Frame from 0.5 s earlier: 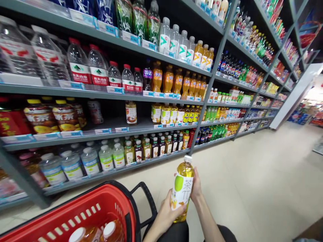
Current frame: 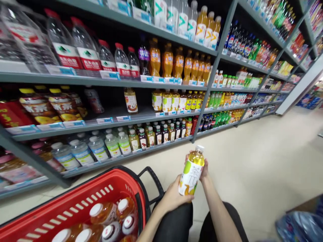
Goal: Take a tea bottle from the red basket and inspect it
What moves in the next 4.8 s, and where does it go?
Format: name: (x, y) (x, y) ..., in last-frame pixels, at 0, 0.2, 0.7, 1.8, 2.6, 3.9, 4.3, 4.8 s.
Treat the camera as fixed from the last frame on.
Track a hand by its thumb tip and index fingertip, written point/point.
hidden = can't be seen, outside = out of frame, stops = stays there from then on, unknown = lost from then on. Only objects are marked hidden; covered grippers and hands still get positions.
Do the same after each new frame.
yellow tea bottle with white and green label: (192, 173) (192, 171) (188, 168) stops
left hand: (191, 198)/(188, 180) (193, 198)/(188, 177) (192, 194)/(186, 177) (192, 192)/(186, 176) (191, 191)/(186, 176) (190, 193)/(184, 173) (188, 195)/(182, 170) (192, 194)/(182, 170)
right hand: (205, 160)/(191, 153) (204, 157)/(193, 153) (198, 150)/(188, 150) (199, 149)/(186, 153) (198, 149)/(188, 151) (194, 151)/(189, 152) (198, 151)/(189, 150) (197, 151)/(190, 150)

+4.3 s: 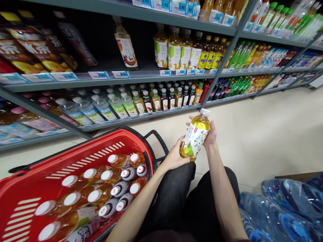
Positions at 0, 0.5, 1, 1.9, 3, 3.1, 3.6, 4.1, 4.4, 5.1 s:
right hand: (209, 120)/(197, 118) (207, 119)/(198, 118) (206, 118)/(198, 117) (206, 116)/(196, 116) (204, 117)/(198, 114) (204, 118)/(200, 114) (211, 114)/(202, 116) (209, 113)/(200, 115) (206, 115)/(202, 116) (209, 116)/(201, 115)

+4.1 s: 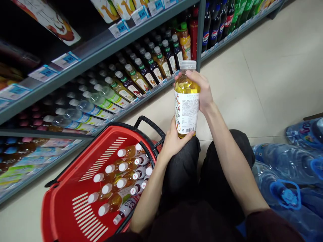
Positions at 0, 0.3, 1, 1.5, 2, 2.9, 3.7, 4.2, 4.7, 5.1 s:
yellow tea bottle with white and green label: (187, 102) (186, 105) (186, 107) (185, 107) (186, 107) (186, 108) (186, 109) (186, 107) (185, 107) (183, 108)
left hand: (192, 132)/(179, 114) (194, 135)/(179, 114) (192, 133)/(179, 114) (191, 132)/(179, 114) (192, 133)/(179, 115) (193, 134)/(179, 114) (194, 136)/(175, 111) (196, 140)/(177, 111) (192, 137)/(177, 111) (190, 138)/(174, 111)
right hand: (190, 65)/(180, 75) (184, 70)/(180, 75) (192, 72)/(180, 74) (190, 72)/(179, 75) (186, 72)/(181, 74) (183, 74)/(179, 78) (183, 73)/(180, 79) (183, 70)/(180, 78) (188, 68)/(173, 75) (183, 76)/(175, 76)

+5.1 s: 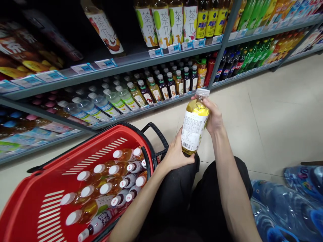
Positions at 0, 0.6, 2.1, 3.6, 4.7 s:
right hand: (203, 100)/(195, 98) (200, 98)/(196, 98) (199, 98)/(195, 99) (197, 97)/(193, 97) (195, 102)/(196, 98)

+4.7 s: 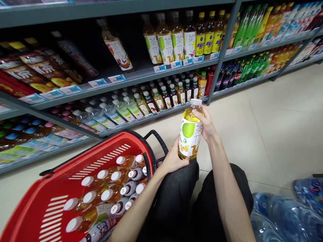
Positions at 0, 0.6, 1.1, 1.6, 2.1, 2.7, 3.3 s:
yellow tea bottle with white and green label: (191, 132) (191, 132) (191, 133) (190, 134) (193, 141) (179, 147) (162, 117)
left hand: (188, 158)/(185, 134) (193, 156)/(181, 133) (190, 155)/(181, 133) (186, 154)/(183, 134) (199, 120)/(199, 99) (183, 167)/(182, 134) (157, 125)/(145, 108)
right hand: (192, 111)/(194, 107) (191, 111)/(193, 106) (192, 111)/(189, 107) (186, 118)/(189, 109) (185, 141)/(188, 116) (195, 173)/(187, 148) (182, 177)/(184, 154)

